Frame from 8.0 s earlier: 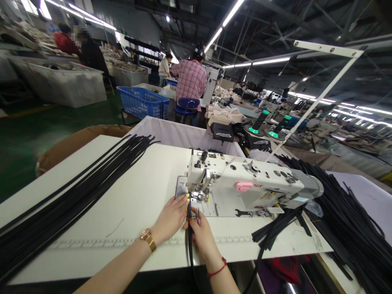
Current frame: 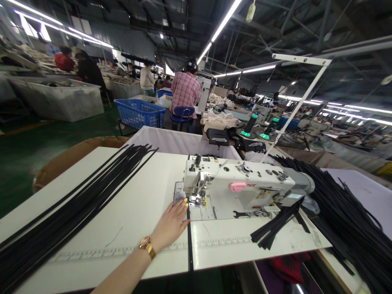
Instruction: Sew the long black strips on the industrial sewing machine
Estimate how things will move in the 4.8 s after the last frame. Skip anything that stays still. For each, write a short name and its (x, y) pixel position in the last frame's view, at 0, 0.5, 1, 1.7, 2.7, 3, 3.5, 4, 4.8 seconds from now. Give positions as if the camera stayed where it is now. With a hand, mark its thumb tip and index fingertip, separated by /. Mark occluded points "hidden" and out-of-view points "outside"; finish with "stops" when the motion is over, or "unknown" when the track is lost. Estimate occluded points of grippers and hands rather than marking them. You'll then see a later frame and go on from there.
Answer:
long black strip: (190, 241) (190, 239) (189, 233) (188, 213) (187, 199) (188, 196) (186, 193) (170, 169) (163, 178)
small thread snips: hidden hidden (211, 273) (217, 240) (216, 240) (215, 240) stops
left hand: (189, 220)/(190, 205) (188, 220)/(190, 205) (188, 220)/(190, 205) (187, 219)/(190, 205) (188, 219)/(190, 205) (183, 206)/(187, 202) (189, 191)/(192, 188) (186, 193)/(183, 192) (177, 206)/(182, 206)

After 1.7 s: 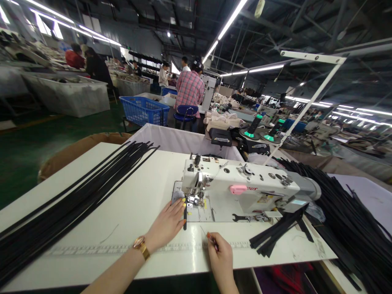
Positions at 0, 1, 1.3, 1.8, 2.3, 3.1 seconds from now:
long black strip: (185, 214) (185, 199) (187, 196) (185, 193) (169, 168) (162, 176)
left hand: (185, 220)/(188, 205) (185, 219)/(188, 206) (180, 206)/(185, 202) (187, 191)/(191, 188) (184, 193)/(181, 191) (174, 206)/(180, 206)

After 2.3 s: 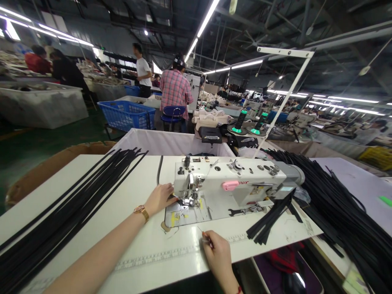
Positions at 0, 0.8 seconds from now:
long black strip: (159, 173) (153, 182)
left hand: (178, 196)/(175, 195) (169, 211)/(175, 210)

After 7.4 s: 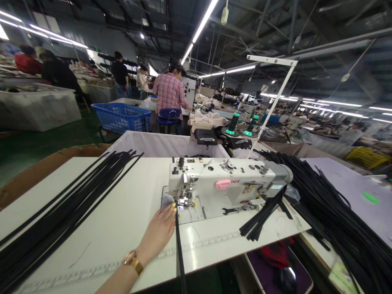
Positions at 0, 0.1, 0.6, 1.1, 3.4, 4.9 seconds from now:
long black strip: (179, 243) (178, 244) (177, 237) (177, 232) hidden hidden
long black strip: hidden hidden hidden hidden (168, 257) (177, 250)
small thread snips: hidden hidden (253, 264) hidden (182, 281) (181, 220)

